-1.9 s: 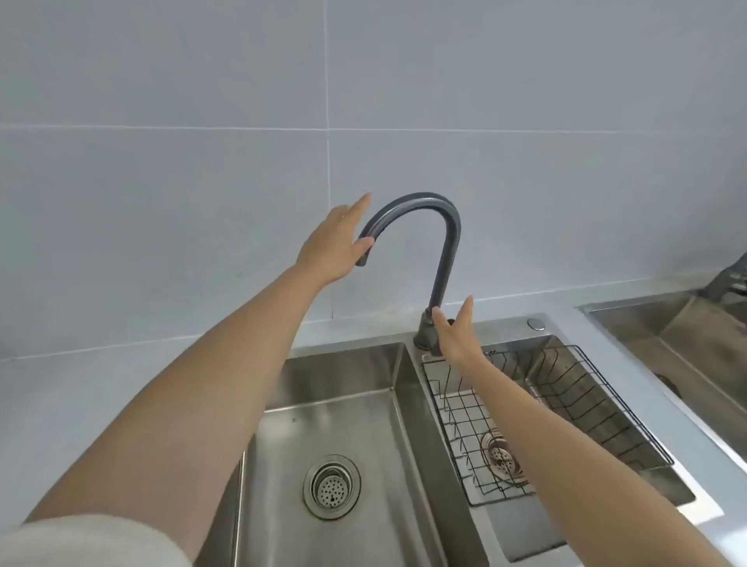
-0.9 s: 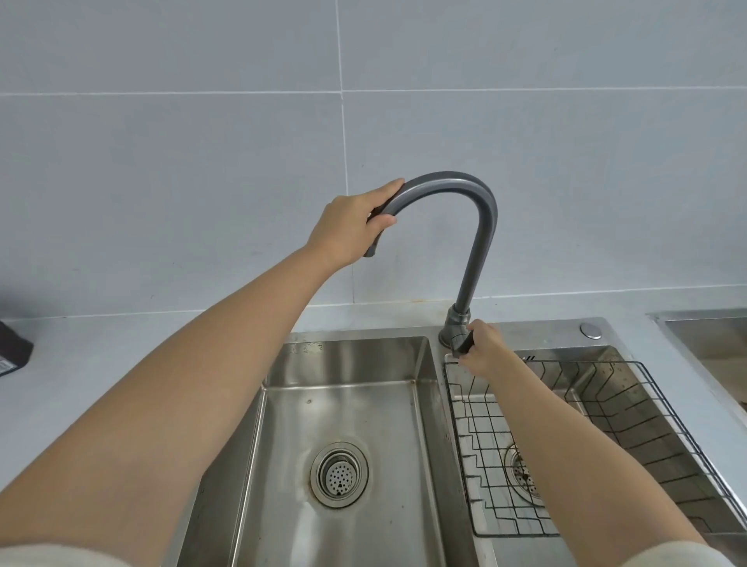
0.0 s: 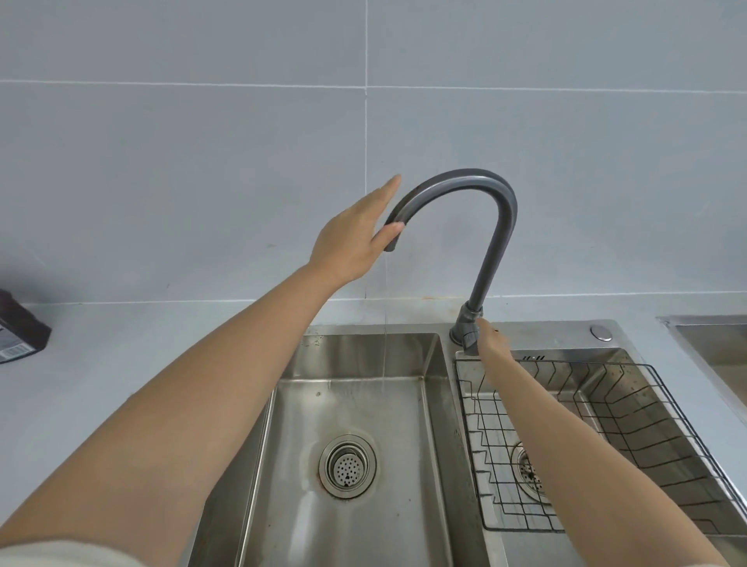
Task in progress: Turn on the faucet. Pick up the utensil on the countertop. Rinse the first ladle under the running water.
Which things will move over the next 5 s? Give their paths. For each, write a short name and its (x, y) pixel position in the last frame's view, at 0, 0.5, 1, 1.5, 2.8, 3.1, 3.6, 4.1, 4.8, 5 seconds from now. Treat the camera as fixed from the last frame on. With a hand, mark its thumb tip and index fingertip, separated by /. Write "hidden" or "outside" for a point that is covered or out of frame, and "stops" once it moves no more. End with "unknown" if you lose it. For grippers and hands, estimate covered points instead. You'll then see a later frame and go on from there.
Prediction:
long twisted metal bar spoon: hidden (142, 465) (142, 465) (142, 465) (219, 388) (284, 343) (317, 292) (313, 289) (331, 288) (337, 288)
left hand: (398, 219)/(395, 173) (272, 345)/(257, 300) (133, 430)/(105, 389) (116, 494)/(100, 484) (194, 387)/(204, 392) (247, 342)/(264, 345) (282, 288)/(304, 287) (276, 283)/(298, 282) (287, 303)/(307, 297) (276, 320)/(303, 307)
right hand: (477, 318)/(475, 337) (366, 338)/(404, 295) (192, 399)/(218, 338) (162, 435)/(136, 415) (263, 376)/(243, 368) (333, 342)/(314, 334) (400, 285)/(394, 292) (379, 295)/(377, 296) (389, 283)/(387, 289) (406, 281)/(381, 291)

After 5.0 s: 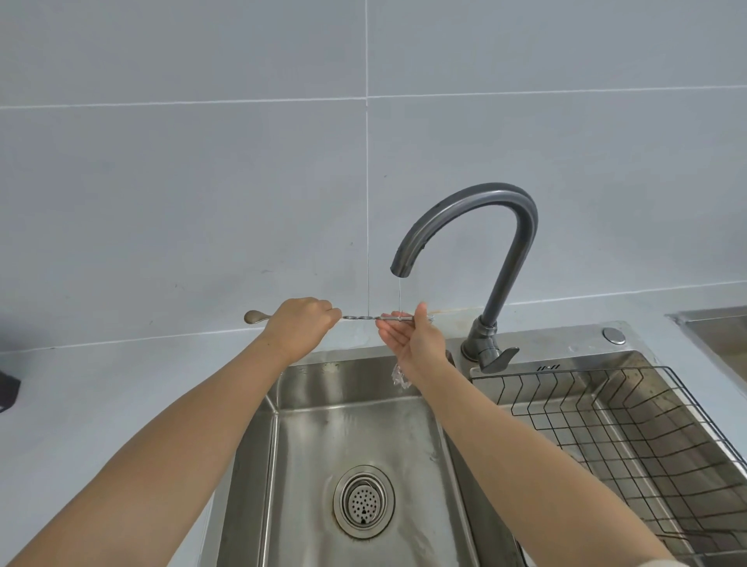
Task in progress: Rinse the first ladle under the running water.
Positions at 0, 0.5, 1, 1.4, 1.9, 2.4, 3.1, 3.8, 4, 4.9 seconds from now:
long twisted metal bar spoon: (343, 317) (358, 313) (356, 320) (346, 322) (332, 325) (322, 325) (344, 313) (365, 284) (379, 279) (396, 262)
left hand: (279, 358)/(307, 342) (307, 348)/(326, 336) (307, 354)/(321, 348) (291, 371)/(313, 352) (272, 364)/(300, 349) (268, 363)/(292, 350) (289, 347)/(315, 334) (348, 313)/(365, 313) (391, 310)/(391, 321) (404, 305)/(414, 311)
right hand: (416, 303)/(391, 316) (401, 305)/(389, 311) (399, 314)/(384, 322) (378, 320)/(390, 318) (378, 324)/(388, 323) (395, 309)/(389, 313) (401, 315)/(417, 313) (397, 314)/(389, 324) (401, 314)/(400, 329) (396, 329)/(406, 330)

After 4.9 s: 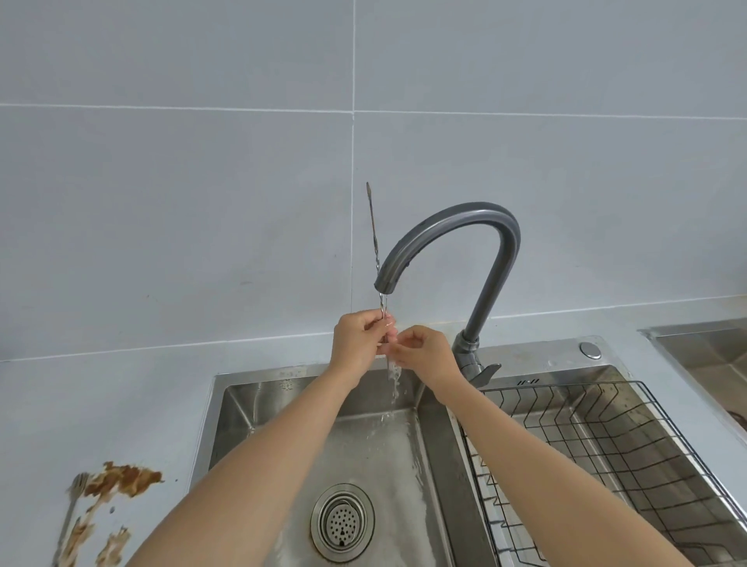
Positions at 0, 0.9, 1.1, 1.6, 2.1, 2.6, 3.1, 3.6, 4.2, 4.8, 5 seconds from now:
long twisted metal bar spoon: (379, 277) (376, 322) (378, 325) (380, 333) (371, 355) (353, 365) (324, 357) (300, 348) (288, 341) stops
left hand: (387, 320)/(397, 327) (372, 347)/(382, 349) (372, 359)/(379, 361) (371, 370)/(373, 374) (365, 387)/(370, 398) (342, 401)/(336, 406) (292, 367)/(290, 375) (269, 347)/(266, 351) (254, 339)/(249, 345) stops
right hand: (378, 345)/(389, 346) (366, 325)/(369, 328) (373, 316)/(373, 316) (376, 310)/(375, 319) (373, 322)/(365, 323) (372, 321)/(365, 326) (379, 319)/(365, 329) (383, 320)/(367, 328) (383, 313)/(369, 325) (370, 320)/(371, 321) (374, 323)/(379, 322)

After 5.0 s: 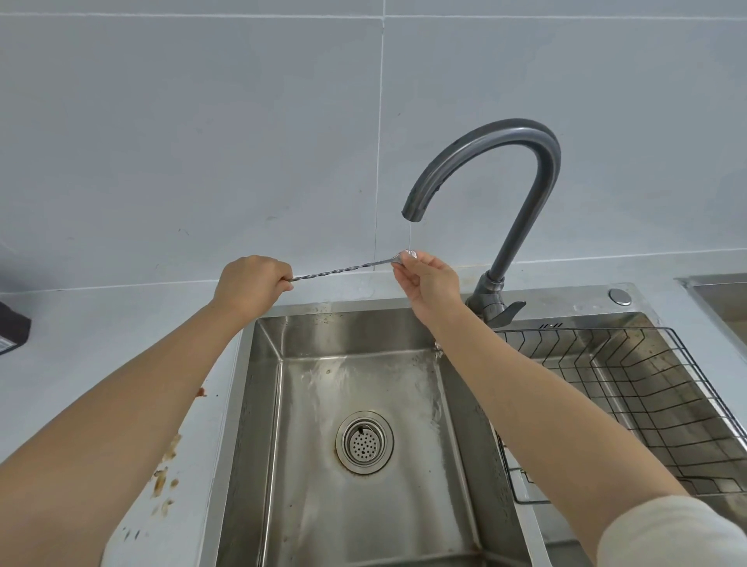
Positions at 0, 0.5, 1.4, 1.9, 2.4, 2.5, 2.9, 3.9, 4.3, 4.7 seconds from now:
long twisted metal bar spoon: (320, 275) (323, 276) (326, 272) (340, 276) (350, 273) (354, 273) (340, 278) (359, 279) (381, 264) (381, 259)
left hand: (286, 273)/(283, 277) (286, 279)/(279, 294) (290, 271)/(283, 275) (304, 276)/(296, 279) (316, 273)/(307, 276) (319, 274)/(310, 277) (303, 280)/(294, 285) (330, 289)/(320, 300) (344, 281)/(337, 298) (342, 283)/(349, 293)
right hand: (400, 256)/(405, 254) (407, 251)/(404, 258) (400, 256)/(413, 253) (406, 248)/(401, 256) (390, 263)/(403, 254) (392, 261)/(403, 255) (393, 257)/(396, 258) (413, 245)/(401, 252) (404, 234)/(396, 248) (384, 246)/(387, 243)

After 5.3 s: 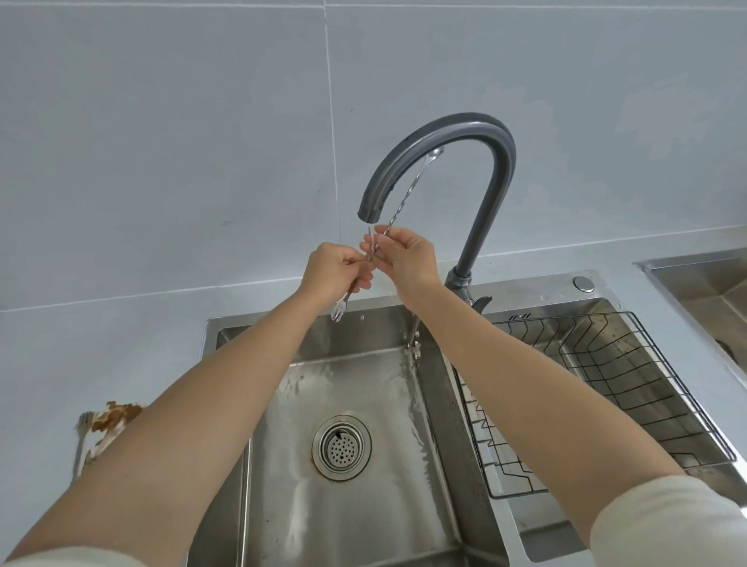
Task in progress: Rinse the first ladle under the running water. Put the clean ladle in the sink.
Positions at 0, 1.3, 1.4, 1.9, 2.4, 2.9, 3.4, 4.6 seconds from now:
long twisted metal bar spoon: (386, 231) (373, 294) (377, 316) (408, 424) (414, 456) (415, 462) (410, 444) (410, 444)
long twisted metal bar spoon: (78, 461) (78, 461) (78, 461) (78, 461) (78, 461) (78, 461) (78, 461) outside
left hand: (368, 264)/(368, 268) (374, 350)/(379, 349) (379, 367)/(385, 369) (410, 465)/(417, 473) (410, 481)/(414, 483) (406, 481)/(408, 481) (259, 467)/(259, 474) outside/(51, 550)
right hand: (378, 239)/(372, 232) (373, 309)/(362, 299) (377, 327)/(367, 320) (411, 422)/(405, 419) (423, 445)/(418, 444) (413, 439)/(417, 437) (304, 440)/(308, 423) (77, 473)/(57, 491)

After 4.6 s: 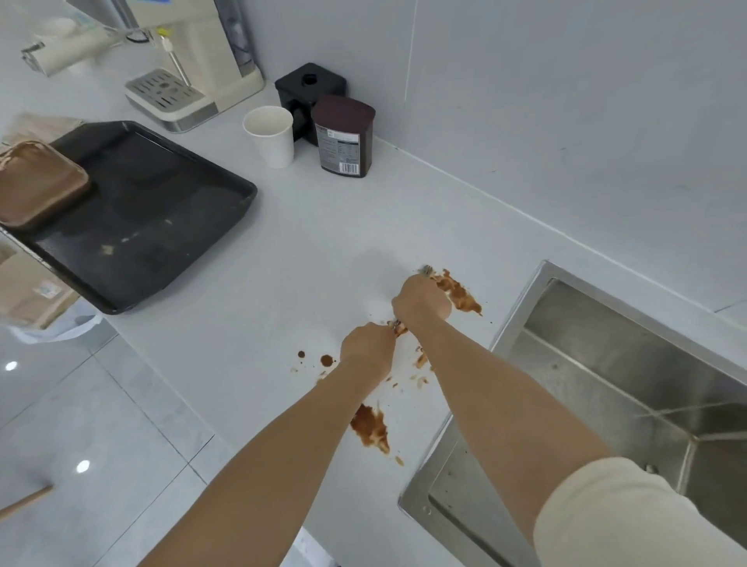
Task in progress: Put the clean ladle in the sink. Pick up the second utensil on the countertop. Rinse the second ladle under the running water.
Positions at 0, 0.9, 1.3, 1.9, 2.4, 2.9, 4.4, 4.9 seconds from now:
long twisted metal bar spoon: (394, 325) (494, 274) (712, 298) outside outside outside (742, 301) (739, 302)
left hand: (369, 345)/(377, 342) (441, 264)/(455, 269) (619, 256)/(646, 265) outside outside (707, 269)/(736, 277) (665, 268)/(671, 273) (690, 276)/(680, 276)
right hand: (413, 306)/(407, 309) (534, 277)/(540, 280) outside outside outside outside outside outside

